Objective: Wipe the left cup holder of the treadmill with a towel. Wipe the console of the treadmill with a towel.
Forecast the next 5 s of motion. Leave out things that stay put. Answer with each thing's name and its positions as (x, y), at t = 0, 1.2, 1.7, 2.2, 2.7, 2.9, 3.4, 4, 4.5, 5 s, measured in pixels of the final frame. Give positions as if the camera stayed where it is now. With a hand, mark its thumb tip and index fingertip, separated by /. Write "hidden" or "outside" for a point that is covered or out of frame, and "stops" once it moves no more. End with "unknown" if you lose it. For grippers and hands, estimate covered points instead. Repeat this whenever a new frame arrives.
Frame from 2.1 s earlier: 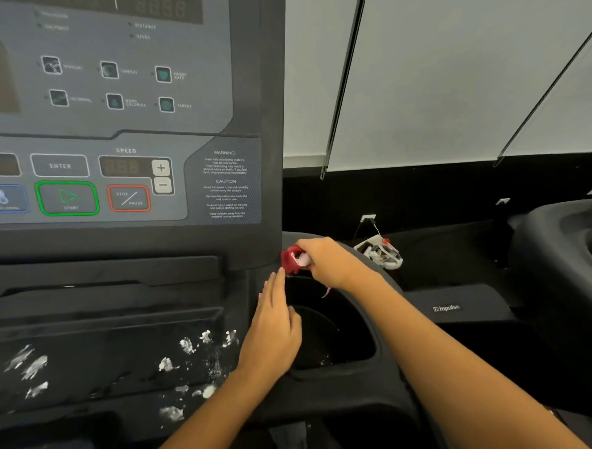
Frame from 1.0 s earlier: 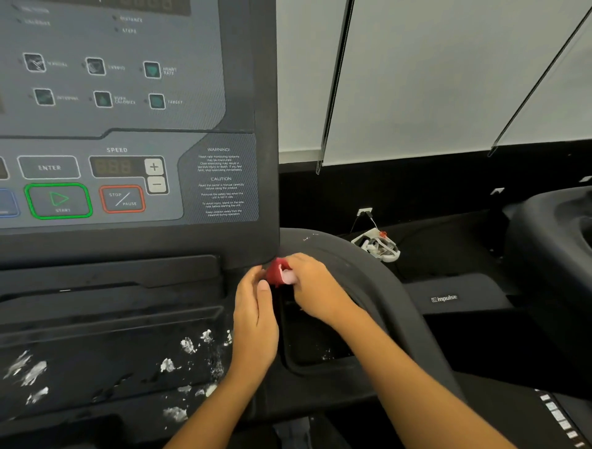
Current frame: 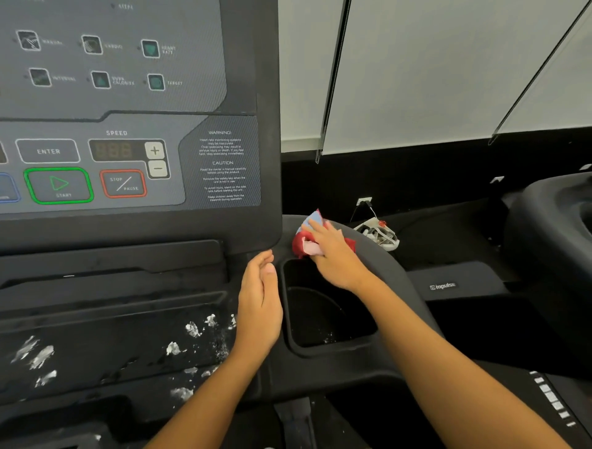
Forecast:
red, blue and navy patchwork towel: (312, 238) (311, 331) (295, 286) (309, 299) (359, 275) (369, 269) (383, 299) (342, 317) (241, 344) (230, 346)
left hand: (268, 266)/(274, 250) (271, 267)/(290, 262) (274, 268)/(293, 265) (286, 274)/(298, 270) (381, 271)/(350, 236) (389, 274)/(365, 234) (403, 315)/(384, 285) (319, 288)/(347, 291) (265, 343)/(255, 311) (270, 338)/(229, 293)
right hand: (313, 252)/(299, 225) (328, 331)/(319, 334) (303, 296)/(298, 292) (311, 310)/(312, 315) (400, 274)/(378, 269) (409, 303)/(414, 278) (419, 301)/(418, 278) (412, 303)/(416, 283) (330, 320)/(327, 295) (293, 327)/(299, 299)

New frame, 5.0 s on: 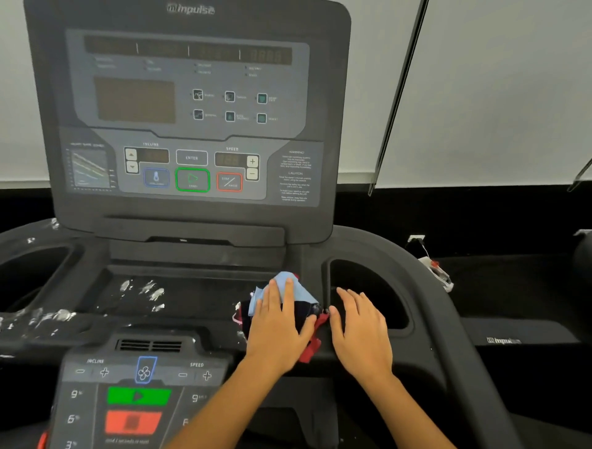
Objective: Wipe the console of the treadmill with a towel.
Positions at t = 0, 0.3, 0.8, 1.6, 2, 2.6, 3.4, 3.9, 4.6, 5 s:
red, blue and navy patchwork towel: (282, 310) (283, 302) (278, 303) (274, 309) (276, 311) (263, 290) (257, 297) (249, 298) (257, 305) (238, 309)
left hand: (314, 310)/(286, 271) (312, 298)/(287, 265) (307, 299)/(283, 267) (299, 304)/(274, 276) (278, 290)/(277, 297) (248, 259)/(269, 277) (193, 310)/(192, 308) (192, 309)/(192, 306) (182, 301)/(186, 291) (184, 298)/(188, 288)
right hand: (333, 309)/(340, 290) (332, 308)/(336, 298) (334, 309)/(333, 316) (338, 312)/(333, 306) (336, 302)/(336, 293) (249, 292)/(247, 260) (228, 311)/(236, 284) (222, 306)/(231, 282) (250, 301)/(252, 284) (231, 311)/(233, 288)

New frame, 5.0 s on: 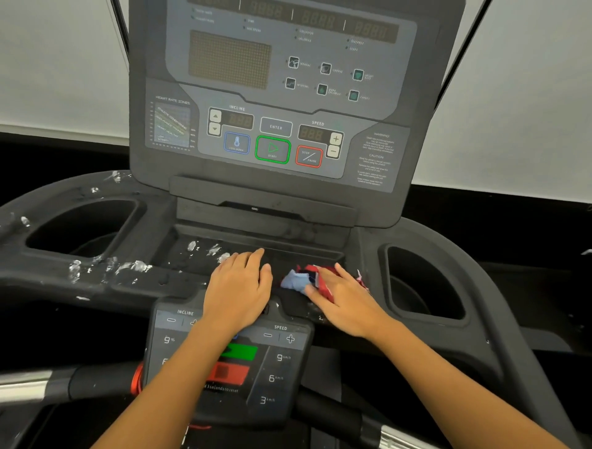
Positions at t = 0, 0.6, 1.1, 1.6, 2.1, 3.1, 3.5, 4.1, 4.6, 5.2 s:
red, blue and navy patchwork towel: (313, 281) (345, 291) (344, 317) (355, 298) (346, 280) (334, 247) (227, 239) (184, 242) (218, 260) (218, 263)
left hand: (265, 265)/(257, 255) (264, 266)/(258, 261) (270, 263)/(263, 250) (269, 265)/(260, 251) (270, 265)/(262, 250) (236, 231)/(246, 221) (242, 223)/(231, 185) (189, 228)/(181, 211) (223, 265)/(247, 250) (223, 265)/(251, 262)
right hand: (309, 283)/(305, 261) (329, 299)/(332, 265) (343, 326)/(333, 298) (351, 303)/(343, 284) (326, 278)/(323, 274) (355, 221)/(333, 224) (264, 198)/(203, 210) (292, 251)/(292, 242) (280, 264)/(286, 250) (281, 266)/(287, 247)

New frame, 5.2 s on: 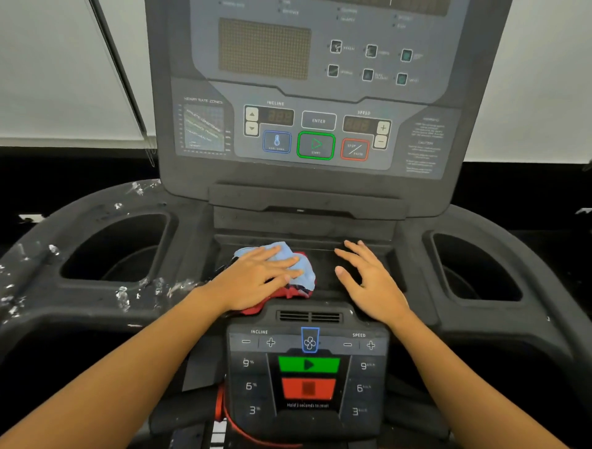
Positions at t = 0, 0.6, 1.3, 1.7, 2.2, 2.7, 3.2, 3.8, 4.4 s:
red, blue and navy patchwork towel: (274, 273) (269, 277) (314, 274) (239, 282) (317, 271) (317, 269) (227, 288) (225, 287) (220, 294)
left hand: (287, 276)/(302, 267) (286, 276)/(301, 283) (328, 275)/(344, 283) (251, 271)/(274, 283) (336, 281)/(350, 278) (333, 278)/(346, 257) (245, 296)/(252, 260) (254, 296)/(259, 267) (238, 300)/(260, 282)
right hand: (336, 267)/(336, 247) (388, 248)/(375, 233) (403, 245)/(389, 229) (401, 246)/(386, 231) (385, 249)/(372, 239) (384, 250)/(375, 239) (380, 251)/(375, 239) (370, 251)/(365, 238) (379, 251)/(374, 240)

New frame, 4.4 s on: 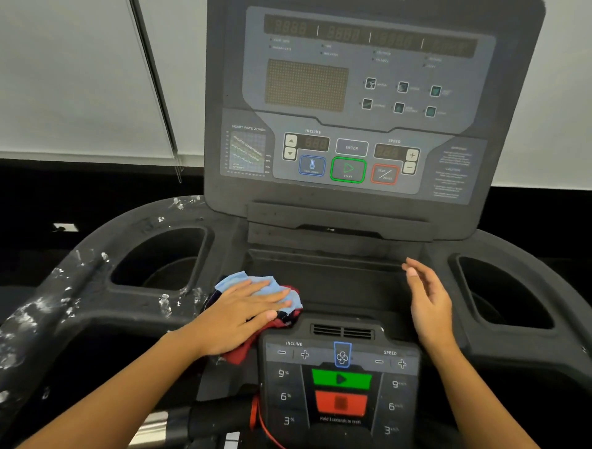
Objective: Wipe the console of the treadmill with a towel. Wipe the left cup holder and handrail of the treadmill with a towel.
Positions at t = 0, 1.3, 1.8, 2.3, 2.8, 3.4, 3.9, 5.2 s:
red, blue and navy patchwork towel: (258, 305) (229, 327) (208, 363) (80, 342) (176, 281) (194, 297) (183, 305) (198, 301)
left hand: (276, 311)/(294, 296) (204, 292)/(257, 289) (193, 336)/(211, 313) (104, 344)/(133, 323) (139, 305)/(143, 273) (160, 321)/(149, 266) (161, 322)/(148, 268) (164, 332)/(147, 267)
right hand: (408, 271)/(403, 260) (246, 358)/(225, 301) (216, 361)/(212, 302) (50, 419)/(51, 348) (164, 305)/(168, 262) (179, 317)/(190, 290) (168, 321)/(184, 297) (189, 360)/(198, 309)

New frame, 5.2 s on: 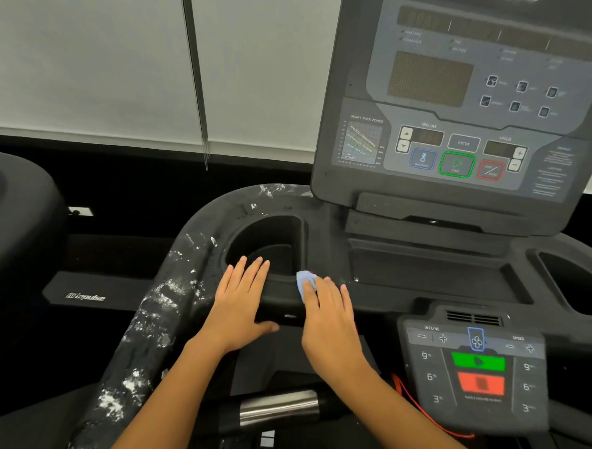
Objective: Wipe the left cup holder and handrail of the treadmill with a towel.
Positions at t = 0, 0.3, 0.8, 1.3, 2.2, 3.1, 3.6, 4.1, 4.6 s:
red, blue and navy patchwork towel: (310, 287) (321, 274) (362, 276) (357, 285) (331, 278) (305, 215) (296, 191) (296, 190) (272, 189)
left hand: (284, 317)/(265, 253) (283, 316)/(263, 251) (289, 319)/(266, 251) (287, 327)/(263, 274) (294, 322)/(266, 254) (247, 242)/(235, 216) (243, 231)/(220, 219) stops
right hand: (308, 344)/(310, 295) (323, 287)/(318, 257) (344, 266)/(355, 270) (333, 292)/(333, 280) (298, 286)/(300, 253) (303, 229)/(298, 201) (279, 182)/(284, 178) (283, 185)/(286, 181) (260, 190)/(263, 182)

